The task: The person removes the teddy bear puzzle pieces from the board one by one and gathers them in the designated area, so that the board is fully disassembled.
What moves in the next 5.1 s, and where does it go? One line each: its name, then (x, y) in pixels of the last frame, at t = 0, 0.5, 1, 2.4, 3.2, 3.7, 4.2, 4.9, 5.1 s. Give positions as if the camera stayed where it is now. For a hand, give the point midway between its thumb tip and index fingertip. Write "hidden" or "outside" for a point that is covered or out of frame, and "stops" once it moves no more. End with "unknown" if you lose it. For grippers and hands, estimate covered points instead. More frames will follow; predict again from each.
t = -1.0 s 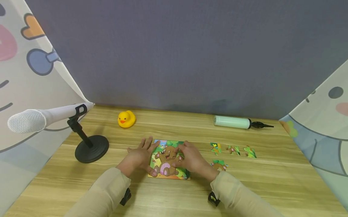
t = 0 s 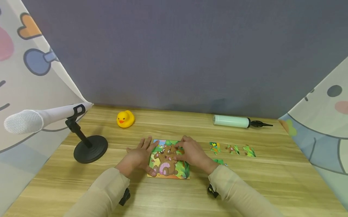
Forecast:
brown bear-face puzzle piece: (171, 155) (173, 154) (182, 154) (223, 161) (239, 166) stops
right hand: (173, 156) (174, 156) (183, 157) (228, 162) (246, 172) (245, 173) (239, 167) (210, 165) (203, 165)

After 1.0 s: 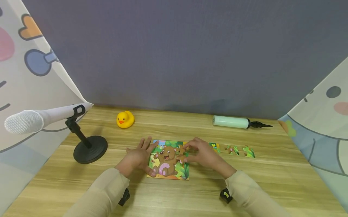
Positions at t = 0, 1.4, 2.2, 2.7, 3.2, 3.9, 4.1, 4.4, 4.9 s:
brown bear-face puzzle piece: (182, 154) (222, 161) (238, 167) stops
right hand: (182, 158) (227, 163) (246, 173) (244, 173) (238, 168) (210, 165) (202, 165) (192, 167) (177, 171)

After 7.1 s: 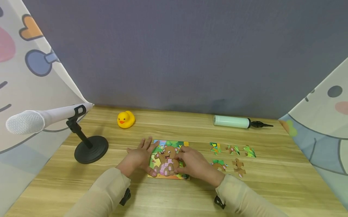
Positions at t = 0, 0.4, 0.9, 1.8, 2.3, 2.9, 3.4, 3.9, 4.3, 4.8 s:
pink and brown bear-belly puzzle piece: (173, 166) (176, 165) (183, 163) (214, 162) (236, 161) (253, 165) (258, 169) stops
right hand: (174, 169) (177, 168) (185, 166) (217, 165) (240, 165) (259, 170) (264, 175) (264, 175) (255, 167) (232, 159)

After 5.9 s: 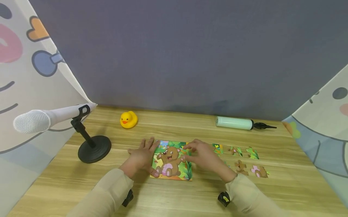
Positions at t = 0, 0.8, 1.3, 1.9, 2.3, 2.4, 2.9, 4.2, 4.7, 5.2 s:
blue and green corner puzzle piece: (163, 146) (163, 146) (163, 146) (163, 146) (164, 147) (164, 147) (173, 151) (218, 166) (225, 180) (225, 184)
right hand: (183, 157) (167, 156) (165, 157) (165, 153) (164, 154) (165, 154) (174, 155) (221, 170) (229, 185) (228, 189)

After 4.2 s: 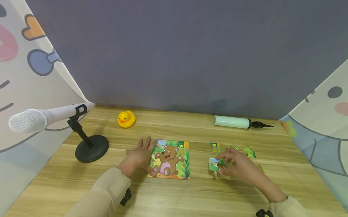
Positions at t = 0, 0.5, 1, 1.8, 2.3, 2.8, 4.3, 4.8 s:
blue and green corner puzzle piece: (215, 165) (222, 179) stops
right hand: (218, 169) (226, 184) (225, 187) (201, 166) (175, 165) (162, 160) (159, 164) (160, 160)

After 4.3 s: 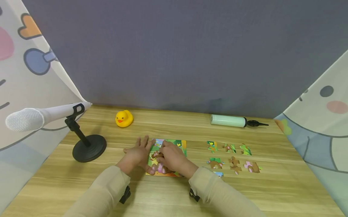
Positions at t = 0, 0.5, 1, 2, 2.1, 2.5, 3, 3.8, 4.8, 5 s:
yellow and brown bear-arm puzzle piece: (156, 156) (157, 155) (160, 154) (167, 151) (167, 152) (172, 153) (184, 156) (214, 165) (239, 182) (241, 182)
right hand: (157, 163) (158, 159) (165, 152) (166, 156) (166, 156) (171, 158) (183, 160) (218, 170) (246, 189) (247, 190)

